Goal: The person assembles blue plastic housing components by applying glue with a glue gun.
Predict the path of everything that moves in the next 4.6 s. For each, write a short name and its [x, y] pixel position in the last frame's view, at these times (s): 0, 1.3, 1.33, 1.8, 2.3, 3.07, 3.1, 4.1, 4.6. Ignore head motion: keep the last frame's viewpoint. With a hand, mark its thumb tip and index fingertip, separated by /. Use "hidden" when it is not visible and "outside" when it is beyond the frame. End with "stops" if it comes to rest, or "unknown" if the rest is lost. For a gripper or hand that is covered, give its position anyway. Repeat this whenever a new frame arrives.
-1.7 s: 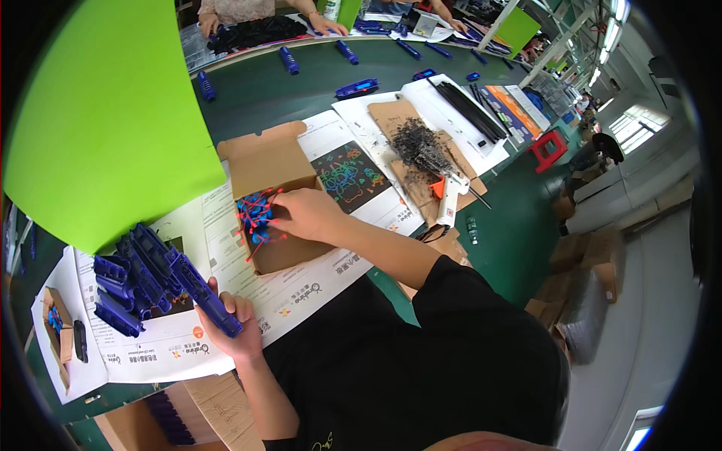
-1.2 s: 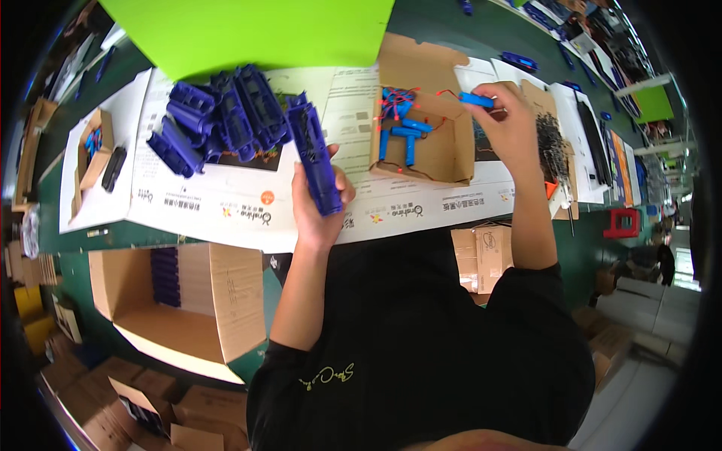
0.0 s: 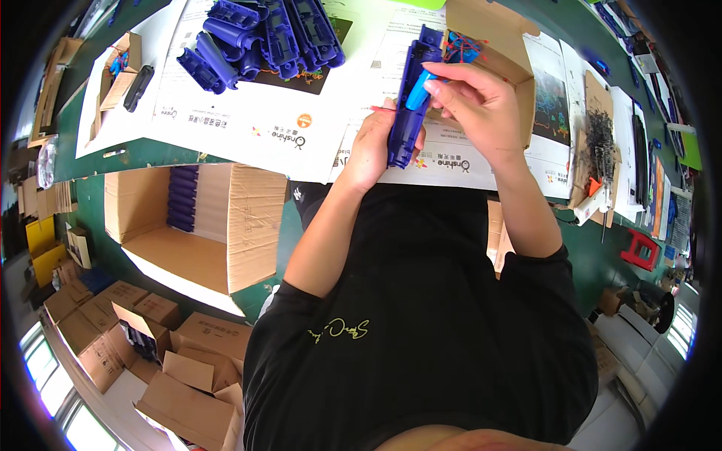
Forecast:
dark blue plastic housing shell: [413, 99] outside outside [538, 10] stops
blue battery with red wires: [421, 89] outside outside [543, 14] stops
white hot glue gun with orange trigger: [601, 180] [601, 180] [601, 180] [601, 180] [601, 180] [620, 186] [622, 186] [649, 199] [644, 194]
dark blue plastic housing shell: hidden hidden hidden hidden hidden [332, 27] [336, 29] [329, 55] [354, 106]
left hand: [384, 99]/[422, 125] [374, 106]/[382, 108] [371, 106]/[380, 107] [359, 98]/[364, 85] [302, 56]/[316, 35] [337, 43]/[319, 28] [347, 49]/[329, 32] [374, 71]/[326, 30] [366, 93]/[351, 72]
right hand: [429, 91]/[422, 71] outside/[532, 9] [523, 1]/[533, 12] [589, 31]/[584, 42] [612, 191]/[611, 198] [598, 197]/[605, 212] [599, 197]/[608, 210] [630, 211]/[637, 190] [622, 210]/[628, 185]

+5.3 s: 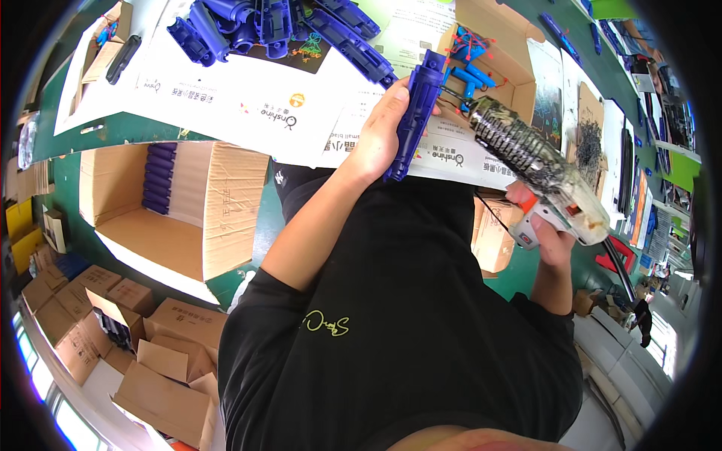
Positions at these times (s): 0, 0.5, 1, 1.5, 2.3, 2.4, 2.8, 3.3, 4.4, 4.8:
white hot glue gun with orange trigger: [549, 183] [533, 174] [511, 192] [520, 182] [513, 178] [516, 178] [521, 171] [537, 165] [597, 180] [597, 180]
dark blue plastic housing shell: [414, 115] [417, 118] [414, 117] [415, 117] [397, 116] [396, 116] [397, 117] [386, 113] [371, 107] [369, 104]
blue battery with red wires: [468, 95] [468, 95] [468, 95] [468, 95] [468, 95] [468, 95] [468, 95] hidden [481, 91] [450, 115]
left hand: [401, 87]/[428, 84] [406, 90]/[430, 85] [403, 89]/[428, 87] [404, 89]/[426, 86] [396, 92]/[418, 86] [396, 92]/[418, 87] [398, 89]/[422, 92] [382, 83]/[417, 89] [366, 73]/[404, 64] [364, 72]/[403, 70]
right hand: [537, 221]/[531, 183] [519, 206]/[511, 181] [513, 222]/[502, 209] [512, 211]/[506, 189] [503, 209]/[508, 190] [504, 210]/[509, 190] [508, 205]/[509, 171] [516, 200]/[530, 168] [465, 98]/[473, 79] [449, 116]/[439, 85]

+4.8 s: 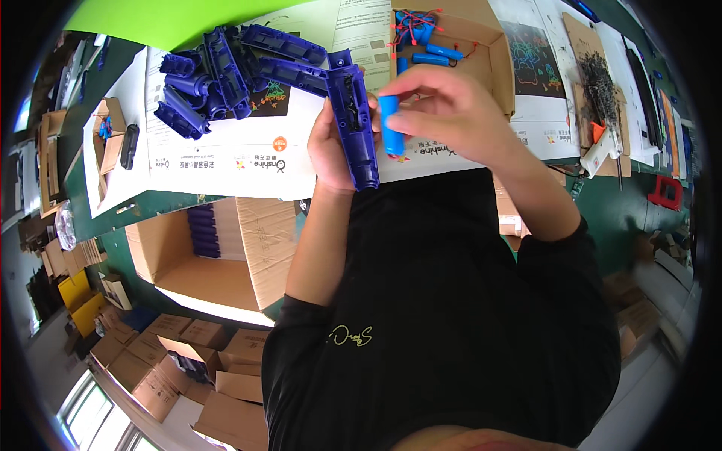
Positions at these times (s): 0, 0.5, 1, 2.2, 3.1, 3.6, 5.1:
white hot glue gun with orange trigger: [604, 124] [604, 124] [604, 124] hidden [599, 121] [617, 124] [525, 89]
dark blue plastic housing shell: [353, 120] [357, 121] [364, 127] outside outside stops
blue battery with red wires: [391, 124] [348, 119] [358, 116] outside outside hidden hidden
dark blue plastic housing shell: [293, 74] [293, 74] [293, 74] [293, 74] [319, 98] [295, 101] [359, 93]
left hand: [322, 101]/[359, 82] [321, 108]/[353, 92] [372, 118]/[377, 99] [373, 132]/[374, 128] [336, 106]/[331, 79] [328, 90]/[287, 91] [330, 99]/[362, 90]
right hand: [397, 122]/[379, 93] [351, 122]/[347, 99] [372, 104]/[369, 77] outside [607, 137]/[603, 163] [605, 145]/[607, 162] [509, 155]/[490, 120]

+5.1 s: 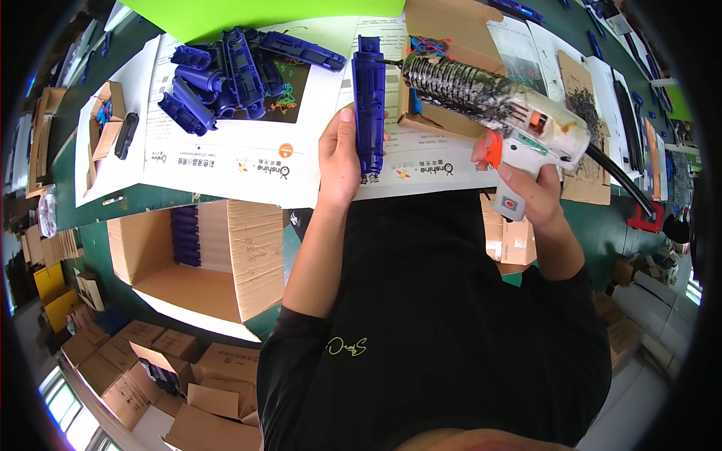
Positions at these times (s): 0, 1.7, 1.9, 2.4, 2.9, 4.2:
white hot glue gun with orange trigger: [519, 116] [502, 130] [492, 126] [509, 119] [514, 116] [601, 151]
dark blue plastic housing shell: [370, 108] [365, 108] [363, 110] [365, 109] [359, 110] [330, 110]
left hand: [344, 110]/[373, 106] [339, 115]/[362, 108] [341, 116]/[362, 107] [344, 117]/[365, 109] [341, 118]/[362, 109] [309, 119]/[337, 105]
right hand: [507, 172]/[492, 141] [486, 174]/[474, 156] [484, 169]/[472, 153] [489, 170]/[478, 151] [489, 167]/[481, 140] [515, 83]/[511, 67]

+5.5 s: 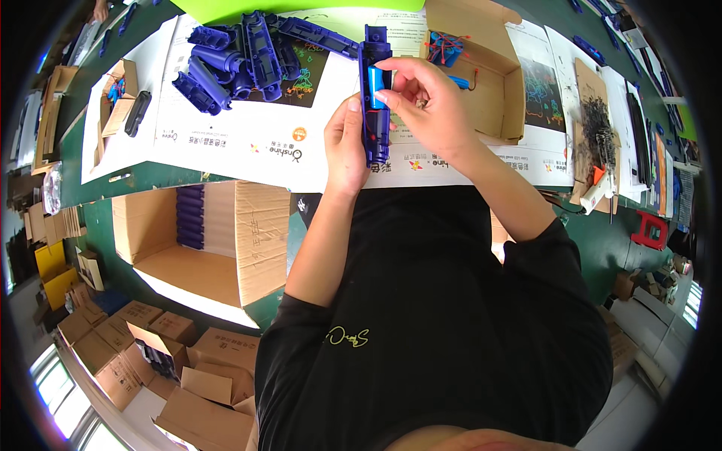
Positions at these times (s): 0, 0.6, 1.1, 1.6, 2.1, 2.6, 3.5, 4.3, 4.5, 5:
white hot glue gun with orange trigger: [604, 163] [604, 163] [604, 163] [607, 170] [608, 173] [626, 167] [662, 173] [577, 122] [547, 109] [512, 107]
dark blue plastic housing shell: [376, 96] [389, 101] outside [550, 5] stops
blue battery with red wires: [377, 87] [384, 97] outside outside stops
dark blue plastic housing shell: [319, 37] [319, 37] [319, 37] [319, 37] [327, 34] [371, 66] [374, 81] [386, 87] stops
left hand: [352, 100]/[379, 95] [391, 116]/[394, 108] [380, 120]/[382, 117] [384, 117]/[385, 114] [353, 58]/[344, 44] [363, 92]/[336, 57] [354, 99]/[368, 98] [358, 94]/[376, 88] [363, 94]/[383, 86] unknown
right hand: [382, 100]/[381, 72] [393, 107]/[384, 91] outside outside [598, 184]/[592, 206] [602, 186]/[610, 199] [631, 180]/[632, 163] [537, 168]/[527, 126] [526, 158]/[511, 122] [498, 152]/[488, 137]

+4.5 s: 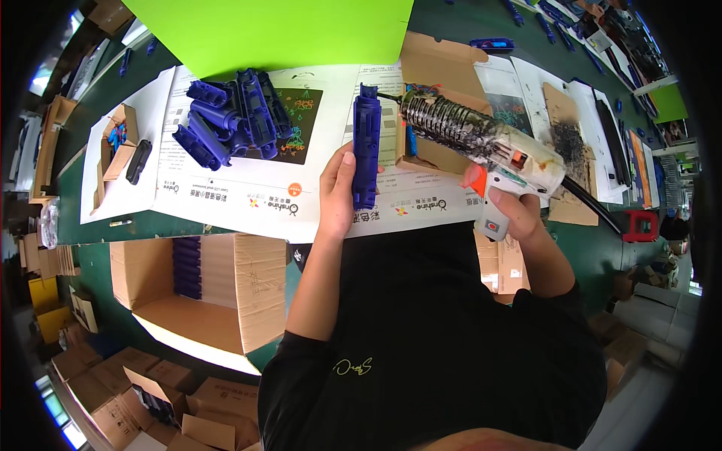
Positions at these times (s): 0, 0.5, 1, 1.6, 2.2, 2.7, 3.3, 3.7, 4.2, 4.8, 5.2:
white hot glue gun with orange trigger: [504, 152] [477, 154] [466, 185] [492, 157] [479, 147] [575, 145] [580, 179] stops
dark blue plastic housing shell: [365, 147] [365, 147] [364, 148] [386, 145] [368, 145] [343, 144] [342, 140] [351, 145] [352, 143] [341, 164] [358, 154]
blue battery with red wires: [429, 130] [429, 130] [429, 130] [429, 130] [429, 130] [429, 130] [429, 130] [434, 110] [372, 135] [348, 160] [369, 154]
right hand: [496, 194]/[481, 164] [472, 193]/[462, 181] [472, 221]/[459, 199] [496, 190]/[485, 165] [477, 182]/[470, 149] [587, 163]/[574, 152] [460, 133]/[460, 124] [446, 123]/[440, 109] [374, 131]/[366, 117] [345, 156]/[341, 130] [371, 145]/[361, 120]

